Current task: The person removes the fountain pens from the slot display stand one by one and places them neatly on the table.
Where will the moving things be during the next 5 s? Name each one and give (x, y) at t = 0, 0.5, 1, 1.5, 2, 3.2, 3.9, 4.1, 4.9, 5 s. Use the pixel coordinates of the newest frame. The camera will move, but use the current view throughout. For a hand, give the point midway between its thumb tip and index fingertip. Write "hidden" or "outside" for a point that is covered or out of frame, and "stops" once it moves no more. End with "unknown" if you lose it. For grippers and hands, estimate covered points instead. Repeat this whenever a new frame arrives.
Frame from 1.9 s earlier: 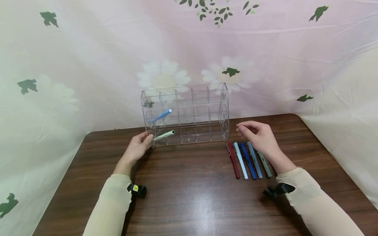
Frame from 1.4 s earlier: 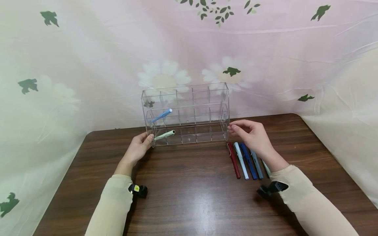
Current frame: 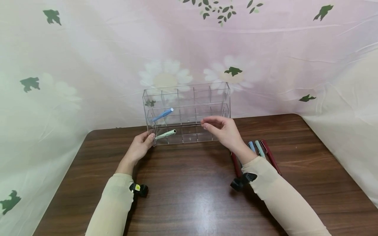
pale green fountain pen: (166, 134) (166, 134) (166, 134) (166, 134) (165, 135) (167, 133) (170, 131) (170, 131) (179, 125) (181, 124)
right hand: (205, 123) (195, 123) (187, 125) (177, 129) (174, 131) (176, 129) (180, 126) (181, 126) (192, 119) (193, 119)

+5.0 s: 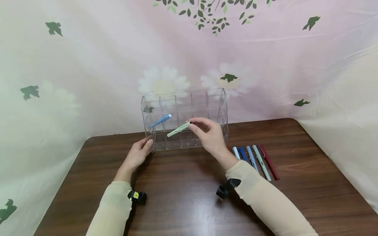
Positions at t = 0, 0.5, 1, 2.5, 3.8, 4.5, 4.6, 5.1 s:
pale green fountain pen: (179, 129) (193, 128) (201, 130) (217, 134) (239, 139) (252, 145) (254, 146) (265, 150)
right hand: (191, 124) (205, 122) (213, 124) (232, 123) (249, 122) (257, 124) (259, 124) (266, 126)

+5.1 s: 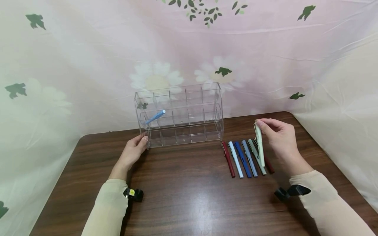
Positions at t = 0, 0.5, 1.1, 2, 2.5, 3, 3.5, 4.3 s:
pale green fountain pen: (260, 145) (268, 149) (271, 153) stops
right hand: (261, 121) (268, 125) (270, 130) (269, 135) (267, 135) (269, 135) (268, 131) (263, 128)

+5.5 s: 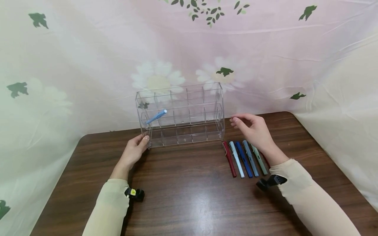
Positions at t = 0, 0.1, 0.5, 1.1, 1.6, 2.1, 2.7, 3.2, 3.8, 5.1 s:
right hand: (235, 118) (234, 117) (224, 114) (209, 111) (199, 109) (186, 111) (177, 113) (171, 112) (165, 112) (165, 110)

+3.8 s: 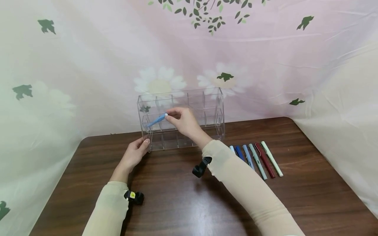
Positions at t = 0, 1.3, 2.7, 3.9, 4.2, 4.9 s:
bright blue fountain pen: (158, 121) (160, 119) (171, 115) (200, 121) (204, 123) (221, 127)
right hand: (166, 115) (166, 113) (178, 104) (204, 104) (207, 105) (222, 107)

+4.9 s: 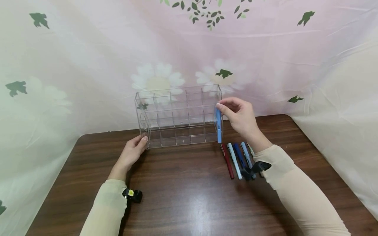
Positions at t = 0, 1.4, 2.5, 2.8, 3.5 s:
bright blue fountain pen: (219, 125) (247, 134) (265, 142) (270, 146) (280, 152)
right hand: (221, 105) (248, 112) (264, 119) (268, 123) (278, 131)

